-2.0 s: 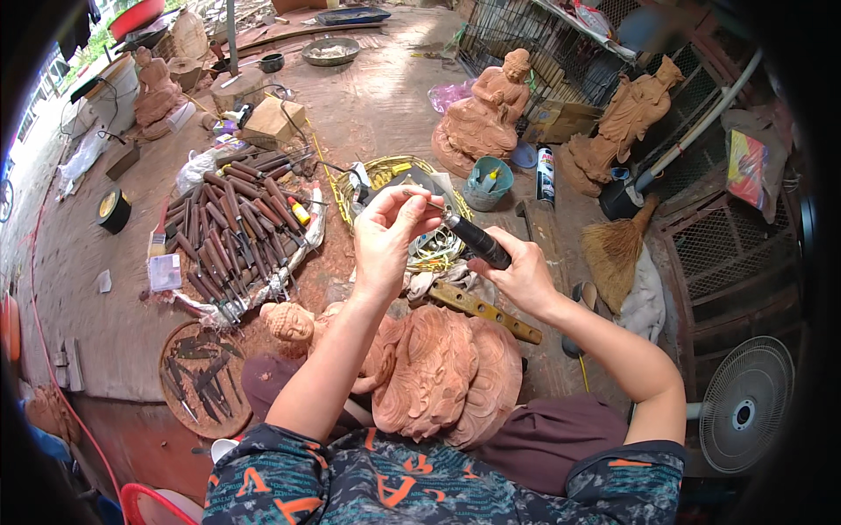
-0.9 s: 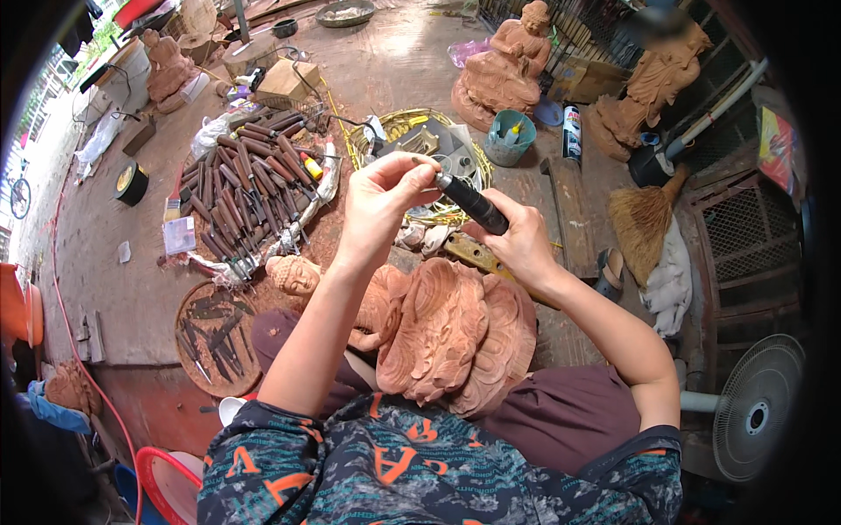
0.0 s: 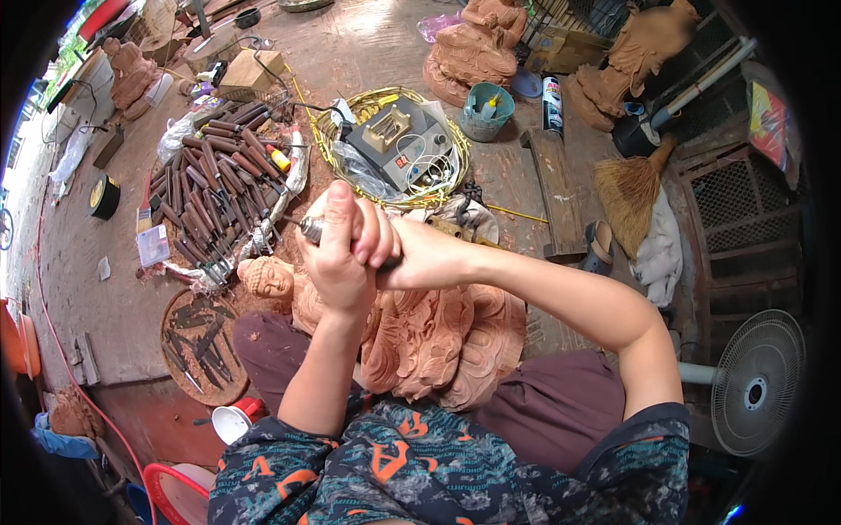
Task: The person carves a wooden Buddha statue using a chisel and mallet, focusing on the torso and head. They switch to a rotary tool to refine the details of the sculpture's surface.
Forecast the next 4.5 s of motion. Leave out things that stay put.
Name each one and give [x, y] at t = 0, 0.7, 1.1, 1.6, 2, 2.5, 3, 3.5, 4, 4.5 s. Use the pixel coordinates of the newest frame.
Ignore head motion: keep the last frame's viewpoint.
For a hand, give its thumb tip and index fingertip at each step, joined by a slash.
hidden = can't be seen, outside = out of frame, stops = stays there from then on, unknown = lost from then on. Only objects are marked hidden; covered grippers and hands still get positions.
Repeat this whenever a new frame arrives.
black corded rotary carving tool: [352, 243] [360, 238] [332, 206] [401, 343] [425, 306] [443, 304] [435, 242] [402, 217] [381, 189] [411, 212]
left hand: [330, 177]/[350, 231] [329, 202]/[336, 193] [362, 224]/[351, 156] [418, 338]/[432, 305] [460, 303]/[459, 283] [475, 302]/[482, 274] [465, 226]/[456, 211] [418, 187]/[410, 181] [419, 165]/[403, 173] [438, 188]/[428, 181]
right hand: [373, 275]/[374, 263] [382, 289]/[396, 270] [475, 225]/[471, 201] [504, 123]/[494, 124] [436, 198]/[428, 192] [459, 158]/[461, 160] [410, 221]/[394, 234] [370, 241]/[360, 227] [365, 245]/[358, 223] [391, 247]/[389, 234]

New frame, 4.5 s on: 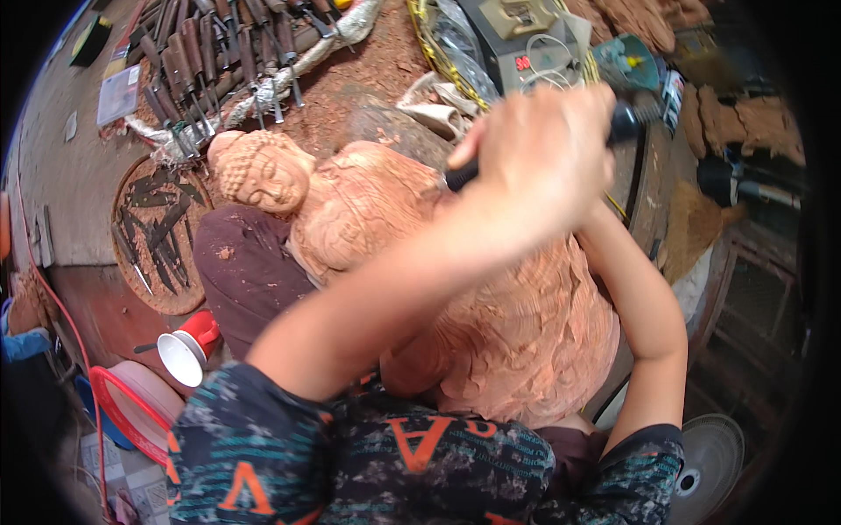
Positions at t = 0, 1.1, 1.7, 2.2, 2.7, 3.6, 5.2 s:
black corded rotary carving tool: [541, 147] [556, 169] [559, 173] [557, 171] [557, 173] [552, 157] [548, 162]
left hand: [604, 142]/[594, 123] [583, 141]/[576, 137] [588, 142]/[580, 138] [590, 137]/[581, 134] [591, 137]/[582, 134] [584, 126]/[580, 124] [571, 129]/[566, 125]
right hand: [482, 180]/[483, 157] [505, 172]/[498, 170] [515, 164]/[505, 172] [520, 153]/[506, 168] [528, 146]/[510, 168] [529, 123]/[505, 160] [528, 119]/[511, 150]

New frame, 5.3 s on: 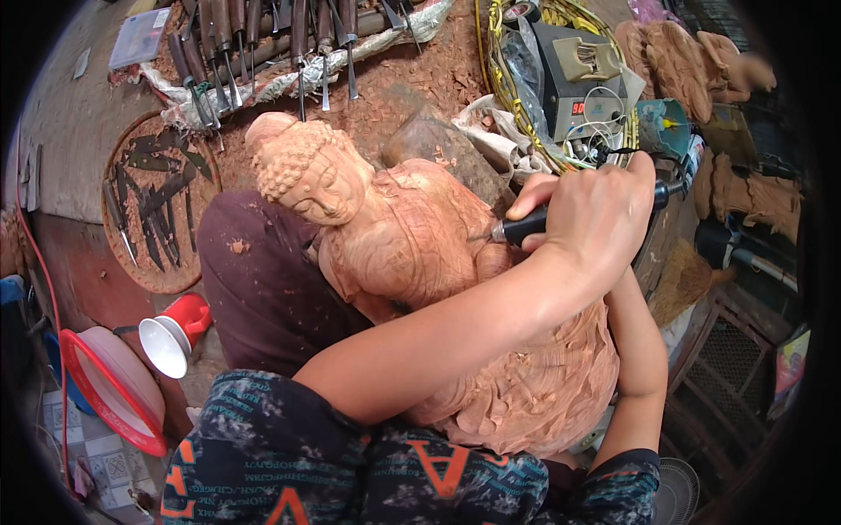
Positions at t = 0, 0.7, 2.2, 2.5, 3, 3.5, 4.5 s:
black corded rotary carving tool: [581, 213] [588, 213] [621, 287] [607, 299] [596, 284] [582, 274] [512, 406]
left hand: [621, 192]/[618, 186] [621, 193]/[621, 185] [673, 294]/[668, 296] [664, 304]/[655, 307] [661, 287]/[648, 288] [646, 275]/[639, 275] [566, 428]/[572, 373]
right hand: [571, 163]/[546, 189] [574, 168]/[551, 182] [607, 274]/[587, 259] [588, 302]/[575, 276] [577, 308]/[566, 277] [560, 300]/[553, 266] [544, 340]/[568, 282]

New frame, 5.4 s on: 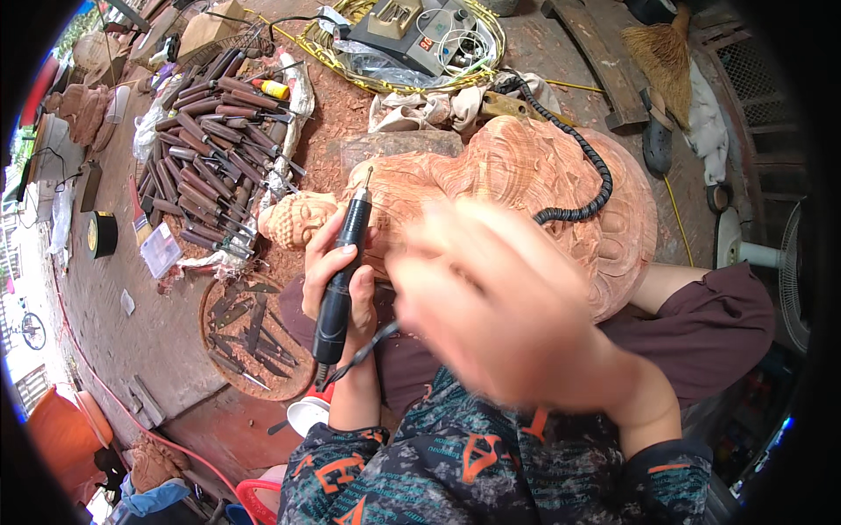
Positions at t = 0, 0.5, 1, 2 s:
black corded rotary carving tool: [340, 280] [359, 279] [340, 270] [342, 242]
left hand: [372, 272]/[348, 243] [383, 287]/[358, 256] [360, 263]/[354, 233] [379, 227]/[373, 206]
right hand: [407, 317]/[407, 274] [606, 387]/[636, 384] [407, 348]/[398, 328] [359, 288]/[393, 215]

